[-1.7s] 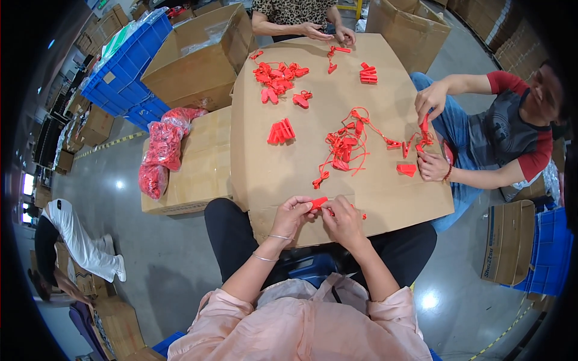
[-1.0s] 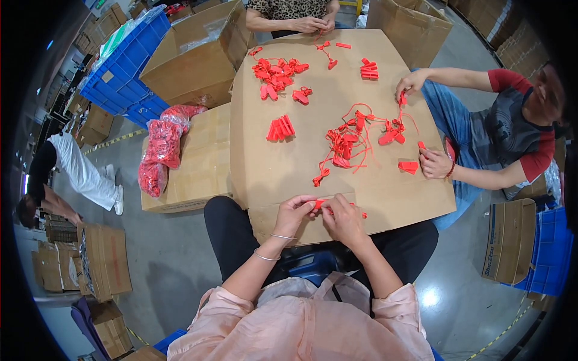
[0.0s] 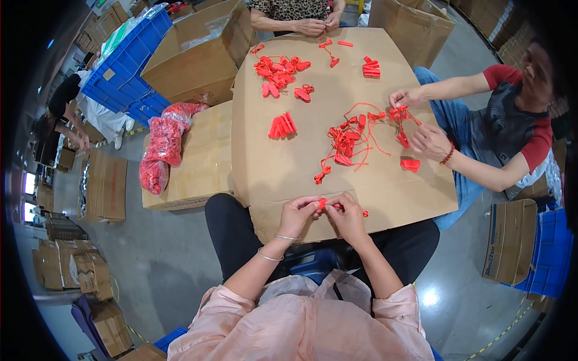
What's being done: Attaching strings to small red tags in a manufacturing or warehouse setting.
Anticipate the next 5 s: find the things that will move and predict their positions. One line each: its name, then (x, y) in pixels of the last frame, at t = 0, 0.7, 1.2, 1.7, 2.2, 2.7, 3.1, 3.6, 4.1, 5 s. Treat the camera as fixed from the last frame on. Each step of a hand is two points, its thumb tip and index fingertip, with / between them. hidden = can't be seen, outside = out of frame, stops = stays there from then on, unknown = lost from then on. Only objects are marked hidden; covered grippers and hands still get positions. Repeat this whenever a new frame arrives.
knotted red string with tag: (363, 213) hidden hidden hidden (362, 217) (363, 217) hidden hidden hidden (325, 201)

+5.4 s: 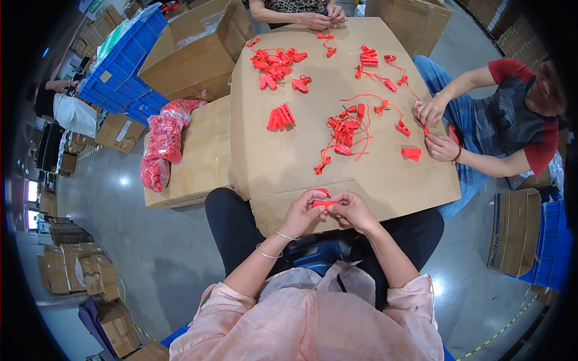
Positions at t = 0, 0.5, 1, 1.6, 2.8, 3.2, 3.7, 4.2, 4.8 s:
small red tag: (324, 204) (324, 204) (325, 205) (325, 206) (327, 204) (320, 187) (312, 166) (324, 163) (321, 171)
knotted red string with tag: (326, 193) (325, 194) (326, 194) (326, 195) (326, 195) (323, 191) (318, 185) (304, 193) (311, 202)
left hand: (323, 206)/(326, 195) (323, 207)/(325, 195) (323, 209)/(327, 200) (323, 209)/(327, 201) (323, 208)/(328, 200) (319, 188)/(324, 180) (316, 171)/(321, 159) (313, 172)/(313, 178) (324, 190)/(327, 193)
right hand: (329, 207)/(330, 205) (332, 206)/(329, 204) (330, 208)/(330, 206) (331, 209)/(331, 207) (329, 208)/(330, 204) (327, 196)/(331, 188) (318, 168)/(320, 168) (349, 145)/(349, 144) (333, 165)/(330, 165)

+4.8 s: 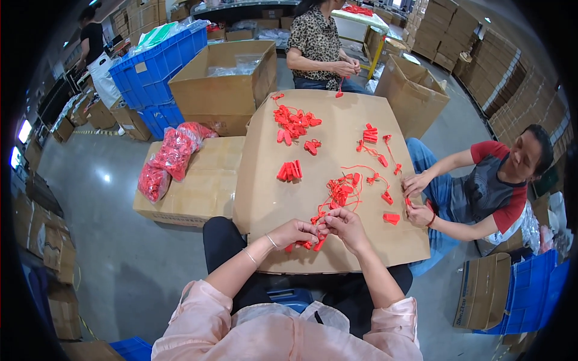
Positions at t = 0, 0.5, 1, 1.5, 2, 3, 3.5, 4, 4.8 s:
small red tag: (318, 219) (304, 231) (313, 235) (311, 241) (306, 246) (307, 235) (307, 247) (314, 236) (310, 235)
knotted red string with tag: (305, 244) (305, 241) (309, 243) (307, 247) (305, 251) (296, 242) (294, 250) (302, 243) (303, 248)
left hand: (317, 236)/(319, 238) (307, 219)/(312, 222) (315, 225)/(317, 225) (318, 233)/(319, 231) (312, 230)/(313, 229) (305, 224)/(306, 227) (312, 237)/(310, 243) (308, 229)/(311, 229) (315, 239)/(317, 231)
right hand: (329, 216)/(327, 216) (316, 231)/(315, 230) (322, 230)/(323, 226) (322, 232)/(322, 226) (318, 235)/(320, 231) (317, 236)/(315, 233) (318, 247)/(316, 241) (328, 239)/(328, 235) (322, 237)/(321, 232)

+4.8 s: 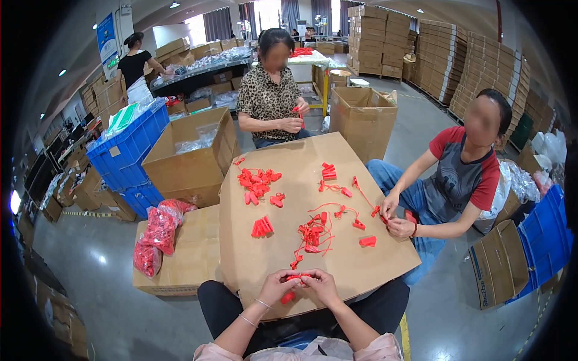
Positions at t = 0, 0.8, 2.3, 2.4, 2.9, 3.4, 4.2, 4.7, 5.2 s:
small red tag: (293, 278) (281, 264) (271, 277) (272, 282) (290, 294) (280, 285) (277, 194) stops
knotted red string with tag: (289, 292) (279, 287) (287, 281) (288, 281) (284, 293) (281, 293) (277, 196) (271, 198) (271, 198)
left hand: (297, 281)/(298, 273) (277, 267)/(277, 262) (272, 278)/(270, 273) (275, 283)/(273, 278) (285, 294)/(287, 290) (272, 287)/(276, 286) (273, 198)/(272, 195) (308, 261)/(310, 256) (272, 231)/(267, 217)
right hand: (304, 278)/(302, 274) (292, 305)/(290, 296) (301, 286)/(298, 277) (299, 281)/(297, 275) (296, 283)/(291, 286) (305, 296)/(297, 298) (314, 301)/(308, 301) (333, 237)/(335, 235) (330, 239)/(334, 239)

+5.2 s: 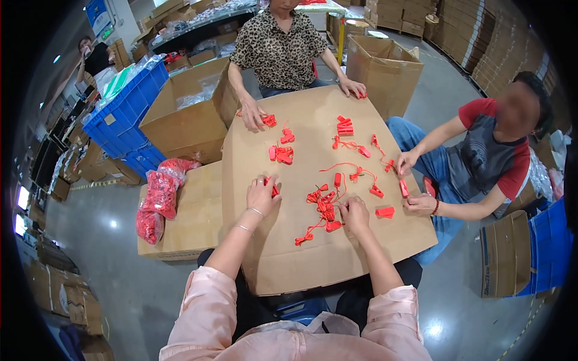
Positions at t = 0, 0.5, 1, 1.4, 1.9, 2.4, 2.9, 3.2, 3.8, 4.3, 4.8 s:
knotted red string with tag: (332, 206) (344, 198) (369, 195) (392, 171) (347, 207) (342, 244) (337, 249) stops
small red tag: hidden hidden hidden hidden (267, 198) (300, 251) (297, 262) (297, 263) stops
stack of red tags: (270, 189) (268, 191) (265, 205) (265, 203) (272, 202) (266, 204) stops
tangle of red strings: (324, 205) (326, 211) (333, 224) (360, 204) (361, 208) stops
left hand: (277, 194)/(272, 177) (274, 195)/(270, 185) (275, 200)/(257, 198) (272, 193)/(258, 197) (276, 192)/(268, 202) (294, 253)/(301, 248) (297, 266)/(297, 250) (297, 267)/(298, 250) (299, 270)/(300, 252) stops
right hand: (343, 206)/(347, 206) (372, 193)/(364, 184) (386, 183)/(382, 179) (431, 153)/(425, 150) (346, 204)/(340, 202) (317, 253)/(313, 249) (311, 263)/(311, 259) (310, 264)/(310, 260) stops

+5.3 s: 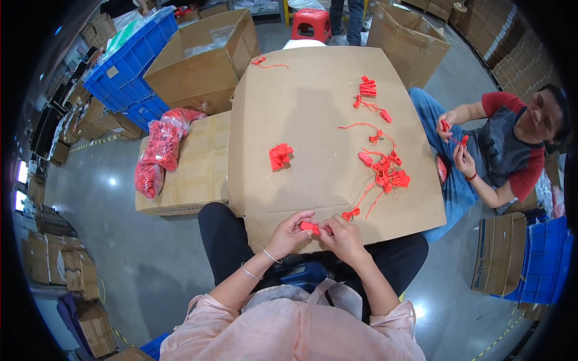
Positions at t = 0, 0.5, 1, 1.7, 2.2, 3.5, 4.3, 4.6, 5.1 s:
knotted red string with tag: (351, 214) (352, 213) (352, 215) (353, 211) (338, 201) (312, 217) (312, 208) (318, 200) (327, 194)
small red tag: (310, 227) (310, 228) (310, 229) (310, 208) (294, 182) (325, 216) (321, 185) (319, 189) (321, 207)
left hand: (310, 233)/(314, 213) (311, 234)/(314, 213) (312, 235)/(315, 214) (313, 215)/(319, 191) (290, 185)/(299, 184) (319, 207)/(323, 210) (316, 186)/(318, 191) (319, 193)/(322, 194) (320, 198)/(322, 197)
right hand: (322, 231)/(325, 227) (321, 231)/(326, 228) (321, 231)/(322, 227) (313, 221)/(317, 216) (300, 201)/(297, 201) (330, 193)/(326, 192) (328, 195)/(326, 193) (328, 201)/(329, 197) (328, 202)/(331, 200)

